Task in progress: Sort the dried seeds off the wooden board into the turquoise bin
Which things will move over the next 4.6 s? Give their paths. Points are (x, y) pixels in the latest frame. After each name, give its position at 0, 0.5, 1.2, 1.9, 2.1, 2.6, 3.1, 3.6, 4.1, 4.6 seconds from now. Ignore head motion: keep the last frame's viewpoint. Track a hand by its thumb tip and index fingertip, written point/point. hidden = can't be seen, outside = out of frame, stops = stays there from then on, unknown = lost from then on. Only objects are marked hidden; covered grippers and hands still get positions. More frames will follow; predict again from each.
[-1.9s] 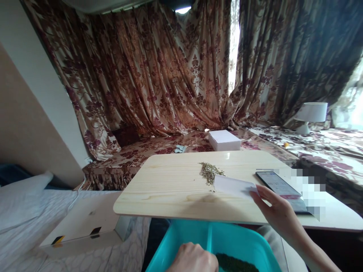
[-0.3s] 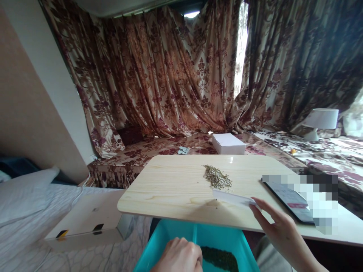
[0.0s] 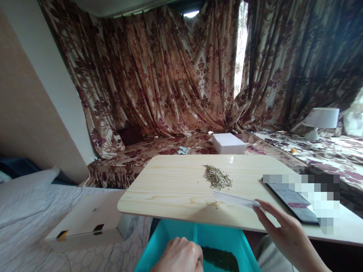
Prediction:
translucent white plastic scraper: (235, 199) (237, 204) (237, 211) (233, 192) (229, 193) (228, 194) (229, 196) (227, 197) (228, 200) (229, 209)
turquoise two-compartment bin: (195, 250) (195, 251) (196, 252) (192, 254) (192, 252) (192, 251) (191, 249) (191, 249) (191, 251) (188, 252)
left hand: (195, 260)/(199, 266) (196, 261)/(199, 267) (195, 260)/(200, 268) (192, 257)/(196, 265) (191, 259)/(195, 267) (190, 258)/(196, 265) (190, 256)/(195, 263) (190, 256)/(195, 263) (190, 257)/(195, 265) (186, 258)/(192, 265)
right hand: (256, 209)/(250, 202) (256, 216)/(250, 206) (257, 224)/(251, 216) (251, 199)/(247, 194) (248, 198)/(243, 194) (246, 201)/(241, 196) (248, 204)/(243, 199) (247, 206)/(241, 201) (248, 209)/(241, 203) (247, 215)/(242, 212)

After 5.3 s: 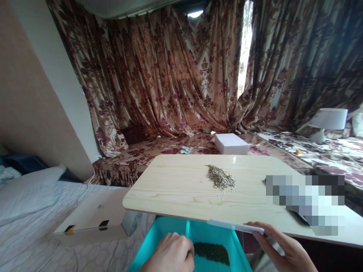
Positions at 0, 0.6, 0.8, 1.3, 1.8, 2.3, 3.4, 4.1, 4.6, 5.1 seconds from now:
translucent white plastic scraper: (235, 227) (248, 197) (247, 194) (242, 198) (242, 199) (244, 218) (234, 225) (253, 186) stops
turquoise two-compartment bin: (188, 248) (225, 252) (237, 256) (251, 261) outside outside hidden hidden (220, 264) (212, 262)
left hand: (185, 253)/(190, 261) outside outside outside outside outside unknown
right hand: (254, 233)/(247, 227) (266, 204)/(263, 200) (264, 203)/(259, 199) (260, 203)/(252, 199) (260, 206)/(253, 202) (264, 226)/(253, 219) (255, 230)/(246, 222) (268, 195)/(268, 196) (268, 194)/(268, 198) (269, 193)/(266, 194)

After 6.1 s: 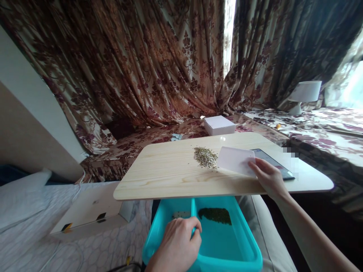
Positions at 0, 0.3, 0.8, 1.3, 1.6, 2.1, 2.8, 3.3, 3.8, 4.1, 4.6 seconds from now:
translucent white plastic scraper: (236, 161) (235, 162) (235, 162) (235, 162) (238, 165) (234, 165) (235, 167) (233, 167) (228, 178) (237, 175) (229, 164)
turquoise two-compartment bin: (196, 232) (197, 231) (198, 232) (199, 231) (198, 226) (197, 223) (197, 229) (196, 229) (195, 226) (194, 219) (193, 220)
right hand: (248, 162)/(247, 160) (246, 163)/(245, 160) (246, 163)/(245, 160) (246, 162)/(246, 160) (250, 165)/(249, 163) (246, 165)/(245, 162) (247, 169)/(247, 166) (245, 169)/(246, 166) (241, 179)/(242, 175) (250, 177)/(252, 173) (240, 167)/(243, 165)

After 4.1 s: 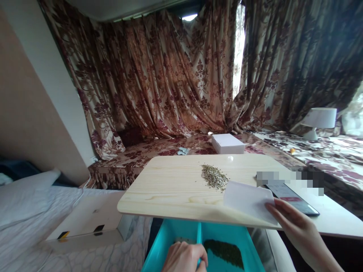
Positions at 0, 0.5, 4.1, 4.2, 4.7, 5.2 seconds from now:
translucent white plastic scraper: (249, 202) (240, 188) (244, 188) stops
turquoise two-compartment bin: (200, 249) (199, 249) (214, 255) stops
left hand: (199, 263)/(206, 266) (198, 264)/(206, 266) outside stops
right hand: (264, 207)/(266, 202) (252, 193)/(255, 192) (259, 191)/(257, 186) stops

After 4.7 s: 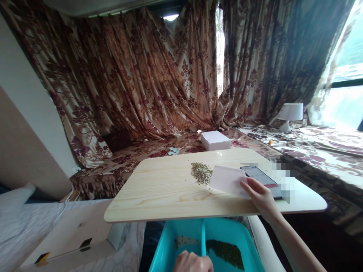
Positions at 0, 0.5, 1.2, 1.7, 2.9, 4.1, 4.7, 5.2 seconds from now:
translucent white plastic scraper: (229, 181) (229, 180) (228, 182) (229, 185) (225, 204) (222, 183) (213, 189) (226, 196)
turquoise two-compartment bin: (204, 249) (204, 248) (204, 249) (199, 245) (189, 249) (187, 261) (183, 260) (183, 259)
left hand: outside outside outside outside/(207, 269) (188, 262)/(196, 263) (188, 261)/(194, 268) (182, 259)/(189, 266) (184, 259)/(190, 266)
right hand: (240, 181)/(238, 177) (241, 181)/(239, 177) (239, 182)/(237, 178) (240, 183)/(240, 181) (237, 200)/(235, 197) (231, 184)/(233, 180) (222, 189)/(224, 188) (239, 196)/(240, 192)

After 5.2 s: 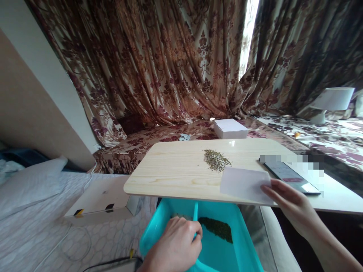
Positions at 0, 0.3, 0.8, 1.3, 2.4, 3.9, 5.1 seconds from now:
translucent white plastic scraper: (245, 184) (265, 177) (254, 173) (250, 184) (249, 175) (242, 187) (237, 194)
turquoise two-compartment bin: (196, 234) (228, 238) (245, 241) (248, 243) (248, 242) (247, 238) (245, 230)
left hand: (198, 234)/(202, 241) (228, 244)/(230, 249) (245, 249)/(246, 257) (250, 255)/(248, 257) (250, 255)/(247, 256) (250, 258)/(244, 249) (250, 256)/(243, 249)
right hand: (262, 186)/(261, 182) (278, 183)/(282, 181) (267, 177)/(269, 176) (266, 187)/(265, 184) (263, 177)/(264, 176) (258, 188)/(257, 185) (250, 191)/(250, 191)

